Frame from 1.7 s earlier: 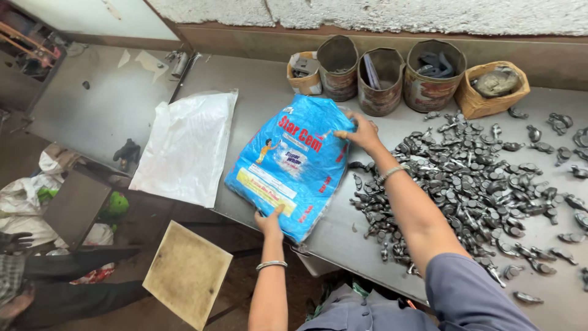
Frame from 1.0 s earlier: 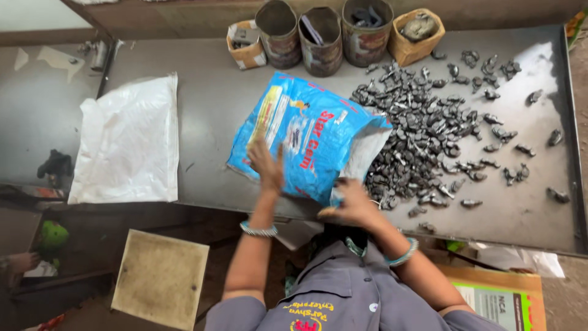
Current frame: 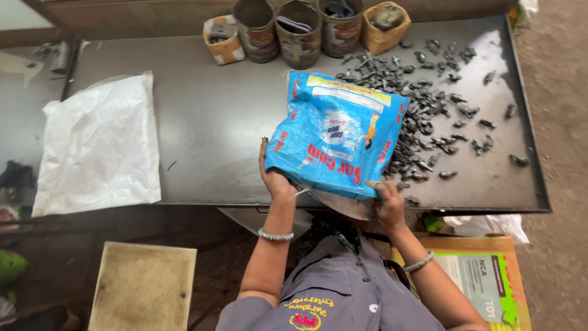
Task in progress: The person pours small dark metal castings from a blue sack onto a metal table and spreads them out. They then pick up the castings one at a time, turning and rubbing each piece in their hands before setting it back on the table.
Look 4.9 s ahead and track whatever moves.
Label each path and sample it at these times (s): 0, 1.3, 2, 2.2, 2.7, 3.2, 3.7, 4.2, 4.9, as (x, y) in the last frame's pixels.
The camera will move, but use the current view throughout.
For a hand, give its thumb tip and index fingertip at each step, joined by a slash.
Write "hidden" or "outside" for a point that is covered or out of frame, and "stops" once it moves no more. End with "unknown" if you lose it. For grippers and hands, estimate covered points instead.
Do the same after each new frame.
blue woven sack: (335, 140) (430, 76) (463, 62) (485, 60) (471, 67) (474, 55) (454, 65) (458, 59) (469, 67)
stool with printed cardboard seat: (464, 283) (465, 290) (479, 316) (474, 312) (500, 294) hidden hidden hidden hidden
left hand: (267, 144)/(263, 128) (351, 66)/(377, 62) (389, 36)/(422, 36) (402, 26)/(434, 29) (453, 55)/(446, 70) (467, 94)/(458, 62) (425, 99)/(445, 65) (428, 79)/(442, 52) (429, 74)/(449, 43)
right hand: (367, 189)/(368, 176) (509, 318)/(479, 303) (526, 313)/(508, 319) (517, 310)/(517, 328) (441, 264)/(464, 245) (491, 223)/(500, 202) (515, 183)/(532, 171) (510, 167)/(528, 159) (500, 178)/(514, 174)

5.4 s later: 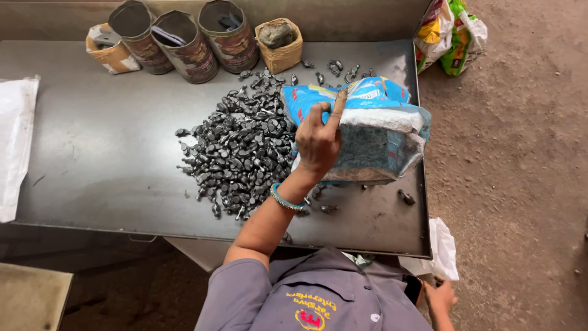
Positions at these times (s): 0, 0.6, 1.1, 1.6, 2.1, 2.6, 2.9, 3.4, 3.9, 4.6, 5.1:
blue woven sack: (360, 129) (354, 135) (312, 76) (275, 88) (223, 90) (215, 98) (225, 90) (240, 90) (278, 86) (375, 76) (360, 85)
dark metal casting: (405, 144) (405, 144) (405, 144) (405, 144) (405, 144) (405, 144) (405, 144) (405, 144) (405, 144) (405, 144) (386, 155)
loose group of dark metal castings: (342, 71) (342, 71) (342, 71) (342, 71) (341, 65) (309, 69) (327, 90) (335, 112) (345, 185) (335, 184) (344, 190)
left hand: (330, 123)/(343, 93) (310, 121)/(314, 87) (251, 105)/(241, 83) (212, 116)/(206, 102) (166, 140)/(166, 124) (157, 144)/(159, 129) (164, 137)/(165, 120) (178, 136)/(175, 119) (220, 126)/(213, 110) (348, 63)/(356, 32) (330, 92)/(310, 49)
right hand: (416, 265)/(438, 261) (451, 242)/(470, 243) (376, 167)/(408, 153) (307, 173)/(315, 160) (345, 72)/(363, 58) (284, 72)/(294, 62) (288, 113)/(307, 101) (315, 89)/(323, 75) (318, 151)/(322, 130) (338, 164)/(330, 159) (376, 154)/(378, 147)

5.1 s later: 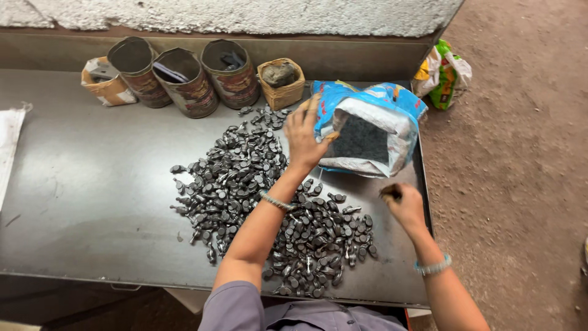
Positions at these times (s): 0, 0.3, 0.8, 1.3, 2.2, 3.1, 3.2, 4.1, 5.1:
blue woven sack: (366, 127) (367, 127) (358, 151) (370, 95) (370, 113) (365, 145) (365, 148) (362, 148) (365, 122)
handful of dark metal castings: hidden hidden hidden hidden hidden (374, 251) (376, 250) (388, 258) (470, 287)
left hand: (335, 132)/(316, 92) (345, 137)/(308, 111) (341, 115)/(349, 131) (341, 118)/(340, 118) (364, 79)/(365, 59) unknown
right hand: (379, 193)/(381, 186) (391, 156)/(429, 145) (424, 136)/(395, 130) (445, 83)/(432, 97) (329, 169)/(343, 146) (367, 262)/(375, 241) (369, 258)/(378, 240) (395, 254)/(387, 243) (459, 269)/(463, 267)

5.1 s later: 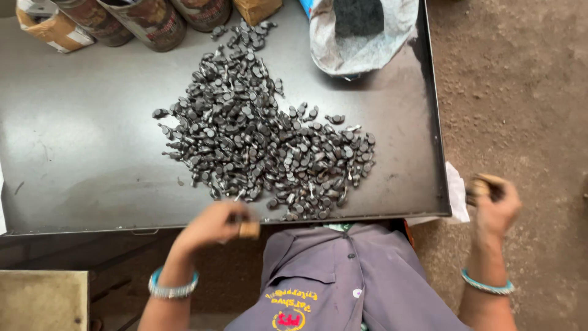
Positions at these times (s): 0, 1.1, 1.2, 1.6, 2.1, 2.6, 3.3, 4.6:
handful of dark metal castings: hidden hidden hidden hidden hidden hidden (364, 170) (377, 171)
left hand: (258, 226)/(256, 211) (282, 205)/(275, 210) (281, 192)/(274, 198) (274, 213)/(265, 219) (279, 230)/(264, 216) (294, 212)/(277, 173) (307, 197)/(289, 169) (370, 158)/(374, 149)
right hand: (472, 174)/(476, 171) (396, 181)/(396, 190) (393, 169)/(393, 178) (389, 194)/(392, 195) (448, 170)/(457, 163) (340, 207)/(329, 184) (363, 185)/(367, 164) (385, 167)/(378, 160)

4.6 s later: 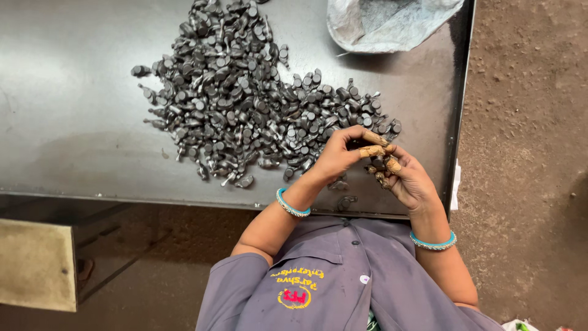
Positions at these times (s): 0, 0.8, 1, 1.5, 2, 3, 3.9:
dark metal casting: hidden hidden hidden (371, 182) (431, 182) stops
handful of dark metal castings: hidden hidden hidden hidden hidden (371, 175) (366, 187)
left hand: (377, 150)/(383, 141) (315, 158)/(310, 146) (318, 168)/(312, 151) (326, 179)/(323, 156) (323, 185)/(322, 158) (347, 168)/(349, 154) (347, 177)/(343, 169)
right hand: (390, 159)/(383, 149) (356, 150)/(357, 139) (351, 170)/(346, 158) (371, 186)/(376, 174) (356, 181)/(365, 169) (376, 174)/(381, 165) (365, 174)/(369, 169)

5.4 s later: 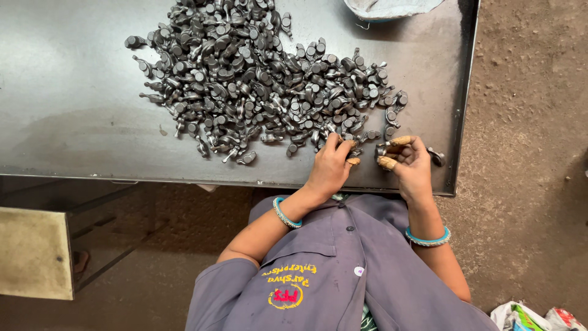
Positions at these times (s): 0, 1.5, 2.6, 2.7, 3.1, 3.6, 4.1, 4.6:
handful of dark metal castings: (388, 151) (367, 154) hidden hidden hidden hidden hidden hidden
handful of dark metal castings: hidden hidden (361, 129) (360, 132) (382, 143) (366, 153) (385, 121) hidden
left hand: (354, 160)/(353, 143) (358, 149)/(365, 133) (336, 170)/(332, 146) (336, 171)/(331, 148) (347, 161)/(343, 144) (352, 160)/(352, 151) (339, 160)/(337, 150) (344, 160)/(339, 144)
right hand: (382, 158)/(395, 142) (375, 154)/(376, 144) (369, 134)/(360, 117) (368, 135)/(359, 121) (381, 150)/(392, 135) (373, 158)/(374, 142) (379, 142)/(387, 128) (367, 149)/(374, 141)

